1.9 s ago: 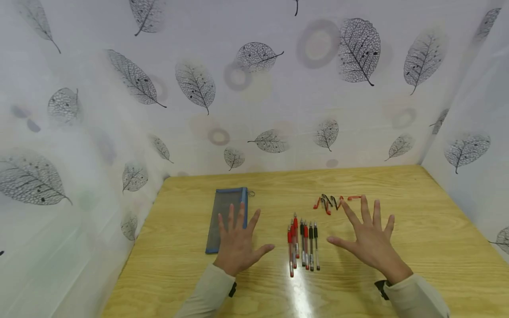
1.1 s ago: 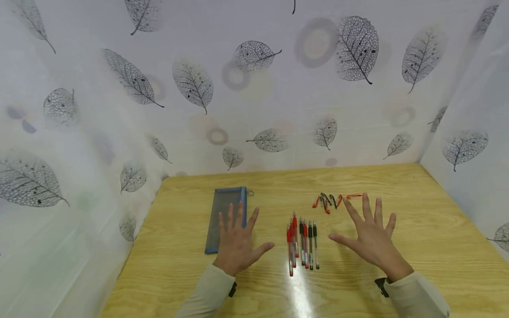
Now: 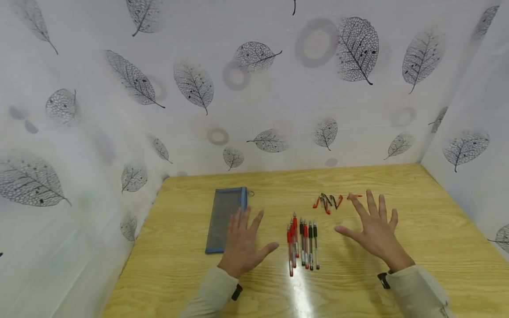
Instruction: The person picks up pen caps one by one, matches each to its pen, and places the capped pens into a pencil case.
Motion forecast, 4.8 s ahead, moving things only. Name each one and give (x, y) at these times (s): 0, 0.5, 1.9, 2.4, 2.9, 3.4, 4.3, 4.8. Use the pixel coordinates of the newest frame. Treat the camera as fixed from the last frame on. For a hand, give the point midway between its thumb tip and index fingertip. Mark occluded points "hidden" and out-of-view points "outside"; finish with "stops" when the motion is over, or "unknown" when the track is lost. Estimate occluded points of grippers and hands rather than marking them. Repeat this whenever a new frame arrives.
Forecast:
left hand: (270, 227) (274, 231) (283, 242) (288, 246) stops
right hand: (345, 210) (345, 205) (355, 199) (356, 195) (357, 194) (357, 195) (355, 196) (353, 196)

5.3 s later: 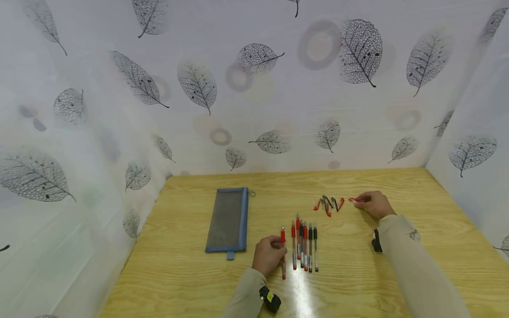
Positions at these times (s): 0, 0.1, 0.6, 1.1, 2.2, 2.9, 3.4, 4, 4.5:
red pen cap: (355, 201) (355, 201) (357, 198) (362, 195) (340, 206) (315, 213) (304, 217) (299, 219) (296, 222)
left hand: (285, 246) (285, 245) (286, 243) (287, 243) (291, 242) (295, 240) stops
right hand: (356, 203) (356, 204) (358, 203) (360, 199) (339, 201) (317, 207) (306, 209) (298, 211) (294, 215)

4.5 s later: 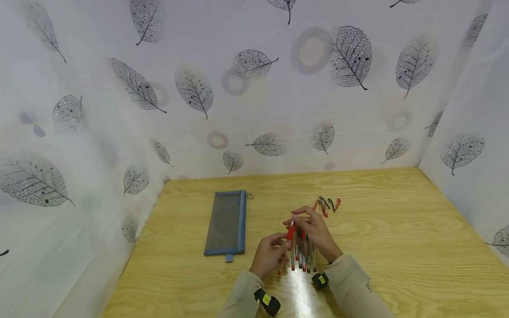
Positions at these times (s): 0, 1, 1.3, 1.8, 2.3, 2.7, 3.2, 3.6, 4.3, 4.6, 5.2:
red gel pen: (285, 248) (287, 251) (284, 249) (279, 241) (274, 234) (270, 231) (267, 230) (259, 230) stops
red pen cap: (293, 222) (290, 225) (289, 220) (283, 216) (275, 211) (271, 211) (269, 212) (258, 214) stops
left hand: (290, 239) (290, 243) (287, 240) (282, 237) (274, 235) (269, 234) (267, 232) (267, 232) (277, 234) (284, 237) (290, 240)
right hand: (291, 215) (288, 218) (288, 219) (282, 213) (275, 208) (270, 208) (268, 210) (268, 211) (274, 205) (284, 198) (312, 187)

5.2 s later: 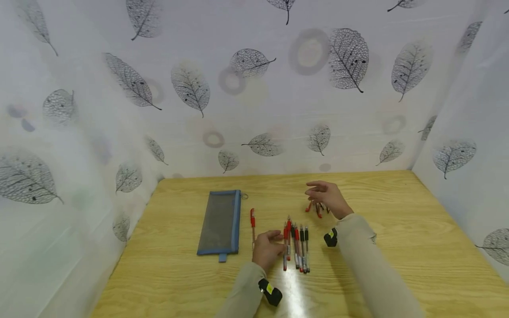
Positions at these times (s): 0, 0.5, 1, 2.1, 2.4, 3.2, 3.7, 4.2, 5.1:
right hand: (307, 188) (325, 187) (334, 191) (338, 197) (336, 198) (331, 202) (333, 204) (334, 204) (335, 198)

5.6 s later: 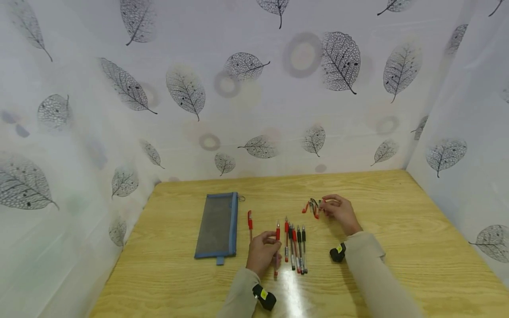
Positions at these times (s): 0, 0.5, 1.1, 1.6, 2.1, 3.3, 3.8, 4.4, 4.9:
red pen cap: (321, 205) (308, 210) (299, 218) (294, 219) (288, 220) (285, 223) (284, 224) (283, 227) (285, 229)
right hand: (322, 201) (310, 206) (300, 212) (293, 215) (289, 215) (285, 220) (283, 221) (283, 226) (284, 227)

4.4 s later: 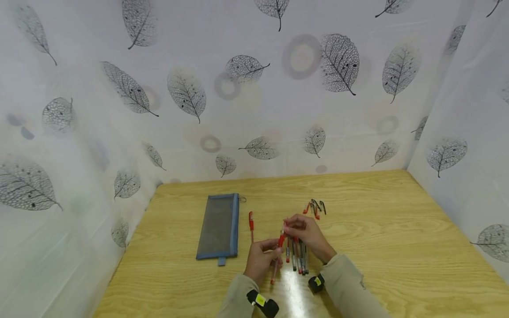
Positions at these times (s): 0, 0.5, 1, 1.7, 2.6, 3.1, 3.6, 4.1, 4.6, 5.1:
red gel pen: (278, 256) (280, 256) (278, 255) (273, 248) (265, 238) (263, 236) (259, 235) (254, 232) stops
red pen cap: (284, 227) (285, 229) (284, 228) (278, 221) (267, 214) (264, 215) (261, 216) (253, 217) stops
left hand: (282, 245) (283, 247) (282, 245) (275, 242) (266, 237) (262, 237) (258, 235) (257, 233) (264, 235) (274, 233)
right hand: (284, 227) (285, 228) (284, 229) (278, 221) (267, 212) (264, 214) (261, 216) (259, 216) (262, 212) (273, 202)

